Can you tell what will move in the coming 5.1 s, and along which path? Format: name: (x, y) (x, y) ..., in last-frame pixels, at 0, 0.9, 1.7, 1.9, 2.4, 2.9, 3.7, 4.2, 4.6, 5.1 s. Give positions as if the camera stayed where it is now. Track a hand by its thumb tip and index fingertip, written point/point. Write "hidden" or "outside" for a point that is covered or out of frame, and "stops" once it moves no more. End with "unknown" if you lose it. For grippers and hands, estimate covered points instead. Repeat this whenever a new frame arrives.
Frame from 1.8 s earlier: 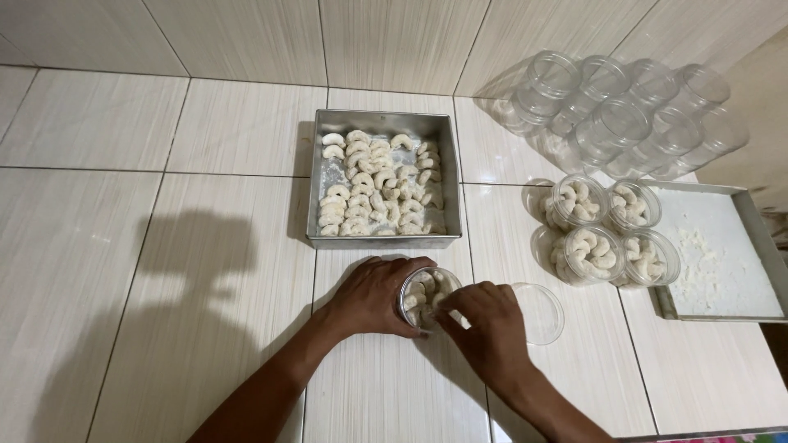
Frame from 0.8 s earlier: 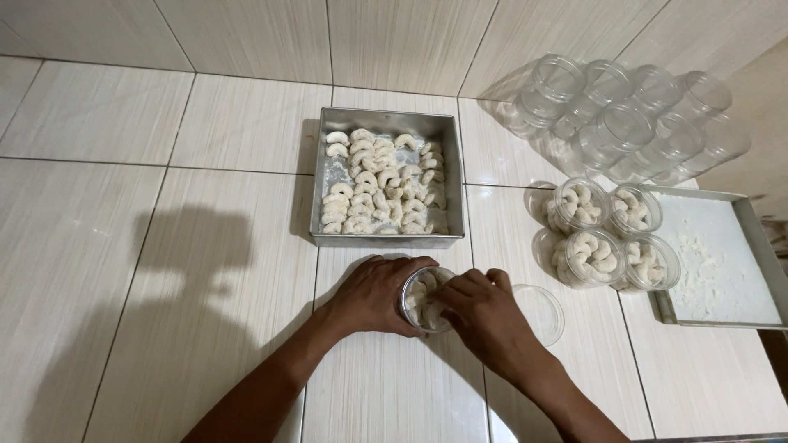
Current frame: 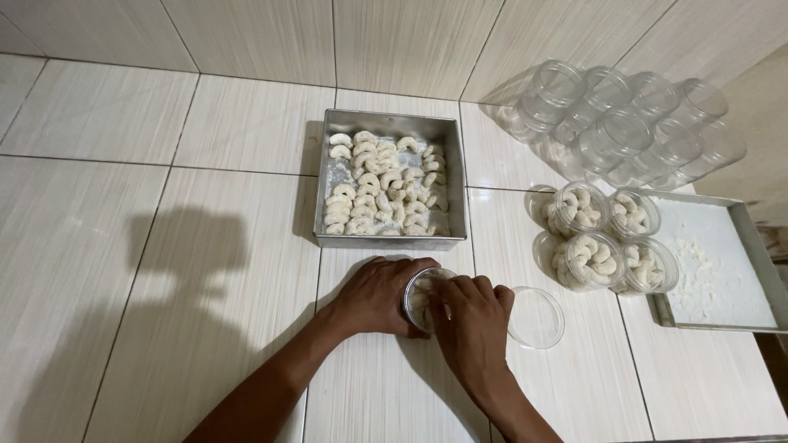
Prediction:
right hand: (435, 296)/(434, 292) (437, 297)/(439, 292) (444, 291)/(442, 280) (447, 305)/(444, 293) (433, 312)/(427, 309) (447, 298)/(442, 286) (437, 294)/(433, 282) (434, 305)/(424, 302) (452, 296)/(448, 284) (439, 294)/(440, 289)

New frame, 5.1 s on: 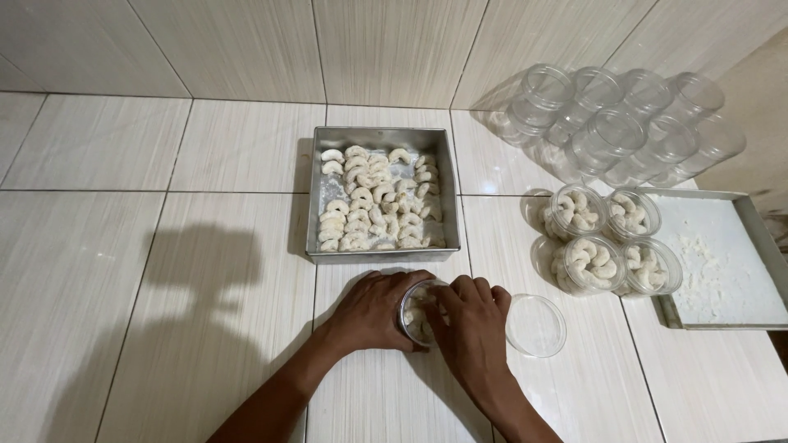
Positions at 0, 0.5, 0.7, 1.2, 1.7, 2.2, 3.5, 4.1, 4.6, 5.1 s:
right hand: (434, 306)/(435, 300) (430, 307)/(433, 295) (433, 306)/(435, 296) (479, 290)/(487, 269) (453, 281)/(474, 248) (446, 330)/(453, 315) (452, 304)/(461, 289) (438, 312)/(443, 303) (435, 302)/(438, 309) (449, 307)/(448, 304)

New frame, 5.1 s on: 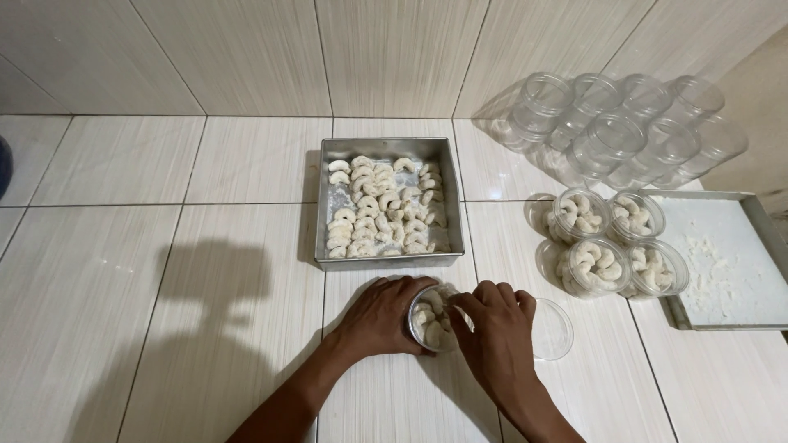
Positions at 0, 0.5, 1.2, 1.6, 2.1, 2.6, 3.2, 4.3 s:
left hand: (435, 358)/(437, 284) (433, 358)/(437, 284) (435, 361)/(439, 281) (428, 360)/(438, 281) (431, 357)/(437, 278) (426, 353)/(437, 284) (428, 340)/(438, 279) (432, 335)/(437, 278)
right hand: (453, 309)/(453, 306) (437, 320)/(424, 312) (455, 311)/(450, 285) (468, 293)/(478, 265) (466, 293)/(472, 268) (466, 294)/(470, 271) (406, 170)/(383, 164) (412, 172)/(396, 159)

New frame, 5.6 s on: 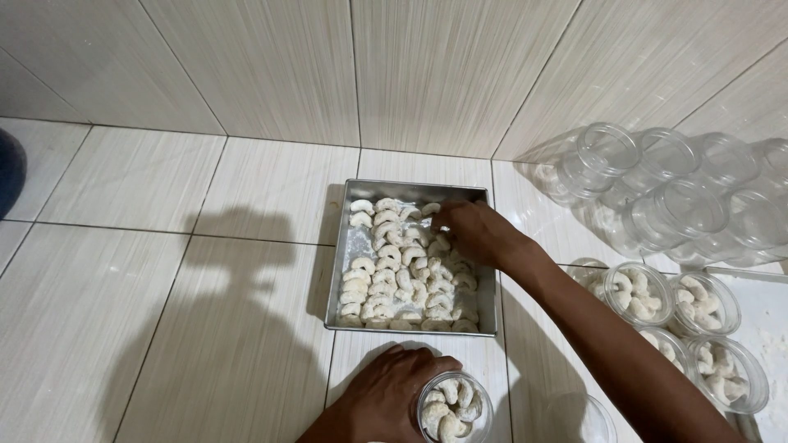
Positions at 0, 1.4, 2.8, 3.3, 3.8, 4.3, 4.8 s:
sugar-dusted crescent cookie: hidden (418, 248) hidden hidden hidden (496, 416) (473, 435)
right hand: (455, 235)/(442, 240) (426, 249)/(423, 247) (452, 411)/(448, 401) (457, 412)/(450, 391) (456, 418)/(446, 395) (498, 427)/(490, 408) outside/(474, 417)

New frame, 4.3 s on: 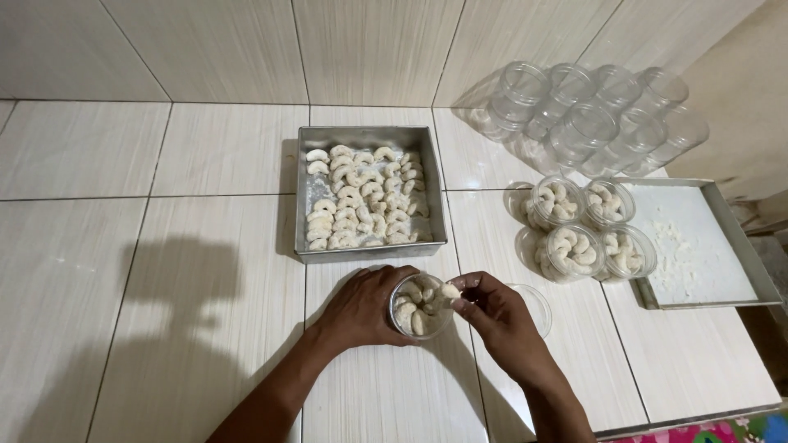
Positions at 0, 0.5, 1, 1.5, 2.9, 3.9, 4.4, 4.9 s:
sugar-dusted crescent cookie: (451, 292) (433, 307) (433, 309) (431, 310) (429, 312) (428, 312) hidden hidden
right hand: (453, 298)/(446, 288) (442, 312)/(433, 294) (436, 313)/(439, 304) (437, 315)/(437, 311) (433, 319)/(439, 313) (453, 314)/(444, 322) (432, 327)/(426, 310) (426, 327)/(406, 305)

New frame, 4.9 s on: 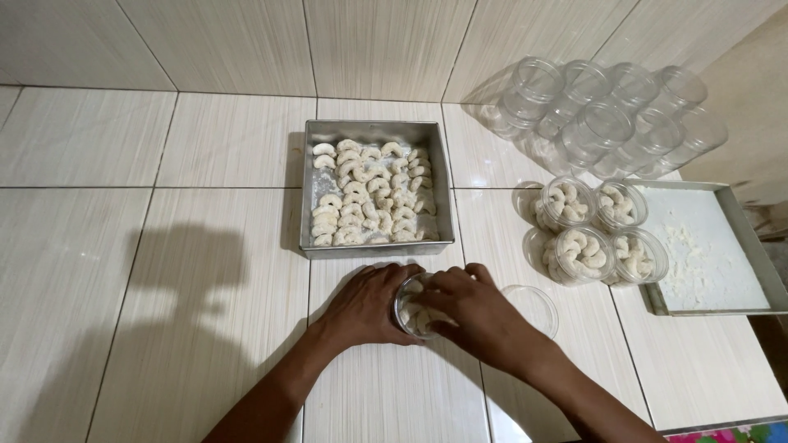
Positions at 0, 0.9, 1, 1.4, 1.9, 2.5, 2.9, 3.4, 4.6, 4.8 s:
right hand: (430, 329)/(411, 306) (436, 302)/(443, 317) (434, 307)/(427, 306) (448, 268)/(424, 255) (456, 275)/(425, 267) (454, 270)/(427, 264) (451, 273)/(428, 266) (439, 206)/(430, 200) (420, 191)/(409, 197) (413, 202)/(394, 208)

